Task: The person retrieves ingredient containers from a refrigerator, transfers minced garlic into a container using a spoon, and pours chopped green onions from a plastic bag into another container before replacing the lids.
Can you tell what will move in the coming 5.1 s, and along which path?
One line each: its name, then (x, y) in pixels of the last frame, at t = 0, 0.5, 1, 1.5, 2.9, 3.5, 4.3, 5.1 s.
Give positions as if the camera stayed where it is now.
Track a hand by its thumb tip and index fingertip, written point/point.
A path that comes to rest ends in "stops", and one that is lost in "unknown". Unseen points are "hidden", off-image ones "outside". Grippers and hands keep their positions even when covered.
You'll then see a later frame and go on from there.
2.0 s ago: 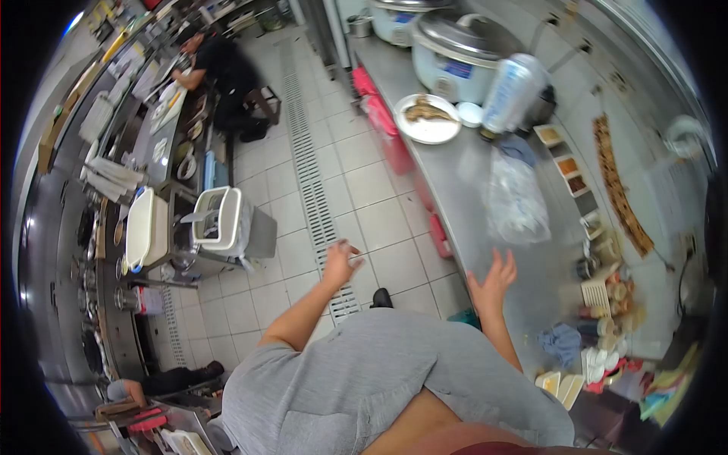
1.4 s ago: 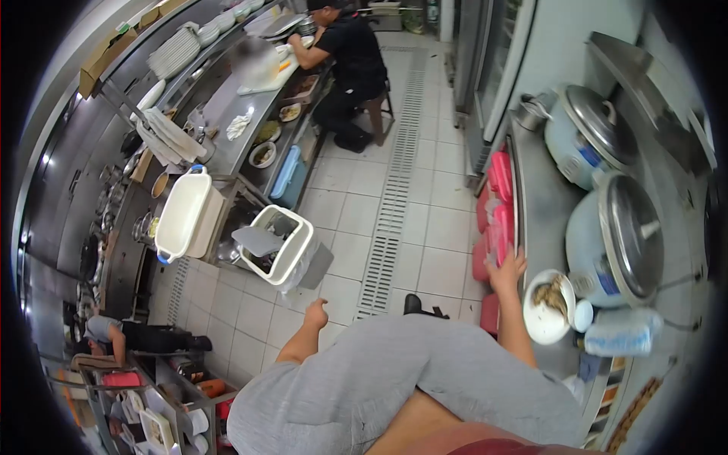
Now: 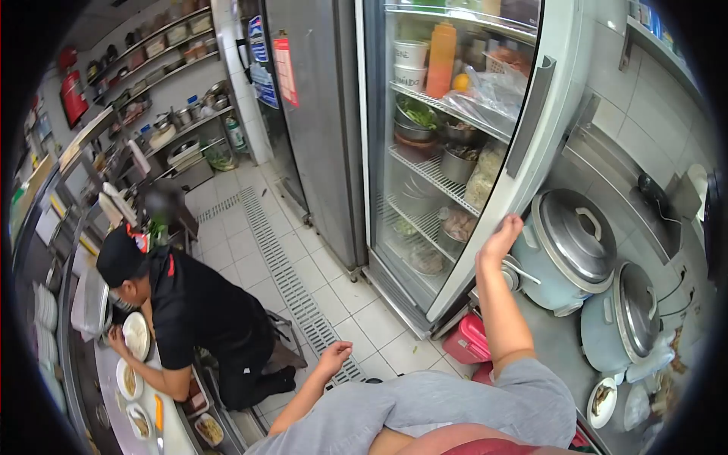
glass refrigerator door: (446, 154) (293, 150) (267, 150) (277, 142) (298, 75) stops
white tub labeled IRENE: (411, 53) (411, 53) (411, 53) (409, 52) (423, 71) (403, 50) (412, 54) (412, 54)
left hand: (350, 350)/(350, 346) (319, 291)/(327, 292) (260, 251)/(265, 250) (244, 237)/(251, 236) (318, 270)/(318, 273) (357, 220)/(363, 221) (377, 166)/(381, 164) (394, 151)/(397, 141)
right hand: (508, 219)/(506, 215) (405, 235)/(412, 222) (380, 128)/(392, 112) (399, 59)/(406, 49) (407, 82)/(420, 79) (395, 59)/(402, 47) (397, 70)/(394, 59) (418, 124)/(417, 117)

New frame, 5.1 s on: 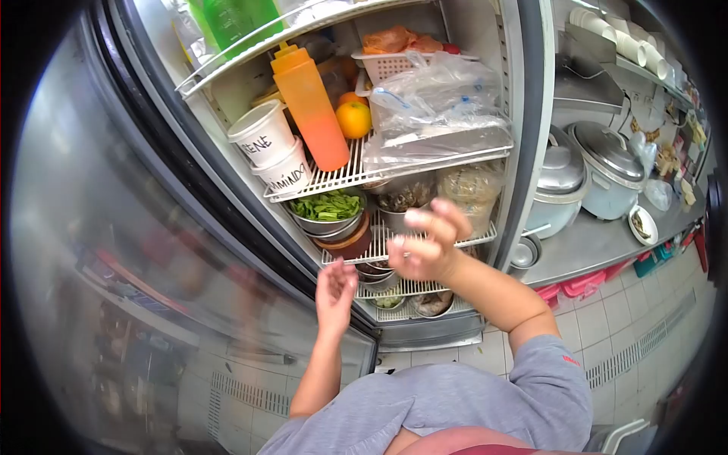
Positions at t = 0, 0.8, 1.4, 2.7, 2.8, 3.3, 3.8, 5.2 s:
silver foil pouch: (191, 40) (191, 40) (191, 40) (176, 251) (227, 301) (234, 333) (220, 327) (239, 333)
left hand: (353, 279)/(340, 263) (232, 6)/outside outside (206, 297)/(178, 273) (246, 349)/(224, 323) (253, 370)/(238, 352) (254, 351)/(235, 325) (262, 360)/(241, 337)
right hand: (390, 243)/(394, 241) outside outside outside outside (176, 15)/outside (515, 117)/(566, 50) (565, 249)/(576, 247)

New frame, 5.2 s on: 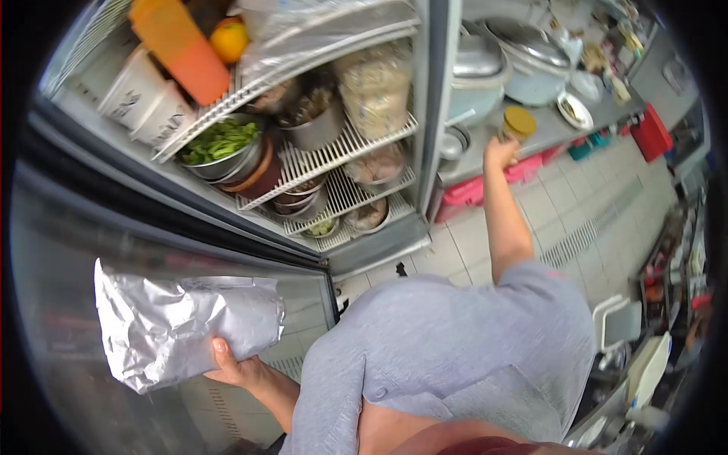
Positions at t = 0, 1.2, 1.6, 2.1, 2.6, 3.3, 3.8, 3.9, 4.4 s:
glass refrigerator door: (182, 400) (182, 400) (182, 400) (182, 400) (182, 400) (182, 400) (227, 385) (240, 383) (458, 272)
silver foil pouch: (182, 324) (232, 311) (169, 290) hidden hidden hidden hidden hidden hidden
yellow-lidded spring onion jar: hidden hidden hidden hidden (582, 76) (643, 121) (665, 128) (669, 135) (691, 170)
left hand: (213, 345)/(184, 329) (253, 345)/(234, 332) (202, 324)/(184, 312) unknown

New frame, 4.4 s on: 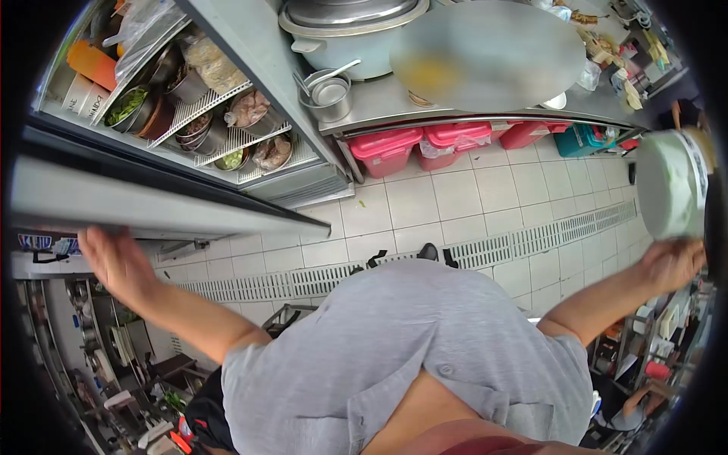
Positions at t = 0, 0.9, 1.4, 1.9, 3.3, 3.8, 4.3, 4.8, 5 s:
glass refrigerator door: (154, 199) (245, 166) stops
clear jar of minced garlic: (420, 87) (424, 85) (500, 89) (605, 99) (636, 100) (626, 99) (629, 92) stops
mustard-yellow garlic jar lid: (432, 73) (434, 69) (513, 68) (611, 87) (636, 95) (619, 93) (610, 100) stops
yellow-lidded spring onion jar: (677, 184) (686, 220) (655, 174) (604, 107) (597, 69) stops
left hand: (94, 240)/(90, 225) (448, 84)/(424, 59) (532, 78)/(507, 58) (621, 104)/(610, 71) (646, 100)/(640, 81) (630, 93)/(615, 82) (637, 83)/(627, 78) (633, 79)/(623, 77) (628, 75)/(620, 76)
right hand: (699, 246)/(705, 231) (694, 257)/(698, 253) (672, 171)/(675, 165) (629, 105)/(631, 100) (643, 96)/(635, 91) (636, 96)/(629, 92) (633, 89)/(627, 89) (640, 87)/(629, 84) (641, 87)/(630, 83)

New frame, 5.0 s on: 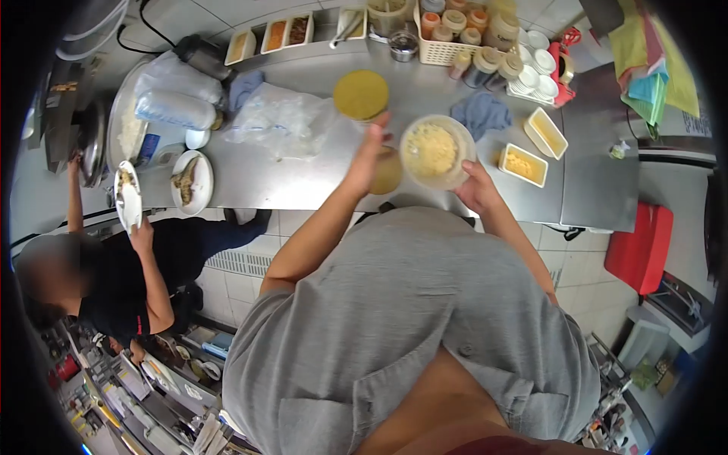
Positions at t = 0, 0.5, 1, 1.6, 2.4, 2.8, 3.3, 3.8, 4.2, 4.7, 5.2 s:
clear jar of minced garlic: (437, 152) (349, 210) (296, 251) (252, 258) (208, 295) (219, 341) (228, 347) (237, 354) (274, 357) (294, 351) (377, 370)
metal spoon: hidden hidden hidden hidden hidden (95, 213) (99, 191) (93, 218) (148, 268) (237, 275) (347, 222)
left hand: (378, 129)/(387, 120) (297, 249)/(291, 247) (259, 370)/(258, 369) (188, 361)/(190, 360) (123, 274)/(123, 272) (102, 221)/(102, 219) (101, 192)/(100, 190) (90, 221)/(90, 221) (150, 268)/(153, 267) (233, 281)/(234, 278) (329, 223)/(340, 210)
right hand: (461, 162)/(451, 135) (375, 191)/(349, 202) (292, 246)/(303, 246) (241, 252)/(253, 253) (203, 300)/(211, 291) (216, 350)/(222, 336) (230, 364)/(237, 352) (235, 363)/(242, 351) (275, 371)/(280, 356) (296, 367)/(304, 351) (383, 381)/(383, 367)

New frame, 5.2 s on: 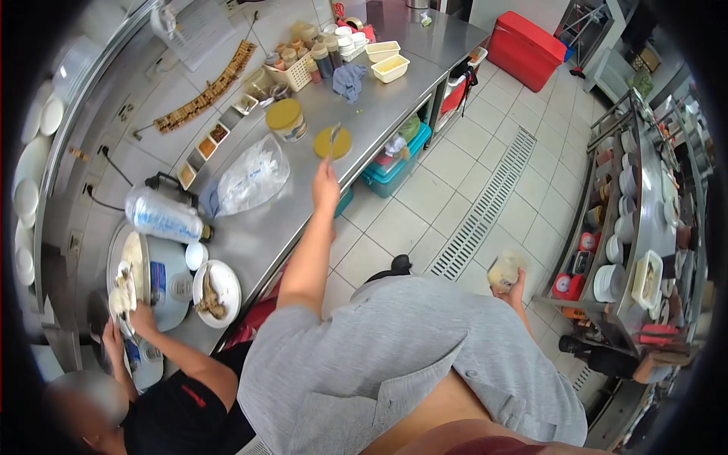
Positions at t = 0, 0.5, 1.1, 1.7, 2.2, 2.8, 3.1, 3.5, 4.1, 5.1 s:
clear jar of minced garlic: (506, 272) (489, 133) (397, 34) (387, 28) (379, 30) (381, 29) (379, 29) (380, 30) (380, 41) (379, 39)
metal spoon: (333, 139) (344, 72) (398, 7) (386, 9) (379, 12) (380, 15) (385, 11) (379, 24) (380, 42) (379, 41)
left hand: (329, 167)/(328, 155) (343, 89)/(341, 82) (385, 24)/(389, 18) (381, 23)/(384, 17) (380, 26)/(380, 19) (377, 30)/(376, 25) (382, 26)/(381, 19) (373, 39)/(371, 36) (376, 51)/(375, 52) (380, 56)/(378, 51)
right hand: (520, 265)/(508, 268) (500, 134)/(500, 141) (407, 26)/(398, 27) (396, 24)/(387, 19) (388, 25)/(380, 23) (391, 24)/(383, 20) (387, 20)/(379, 23) (387, 24)/(378, 22) (394, 43)/(376, 29) (392, 41)/(376, 26)

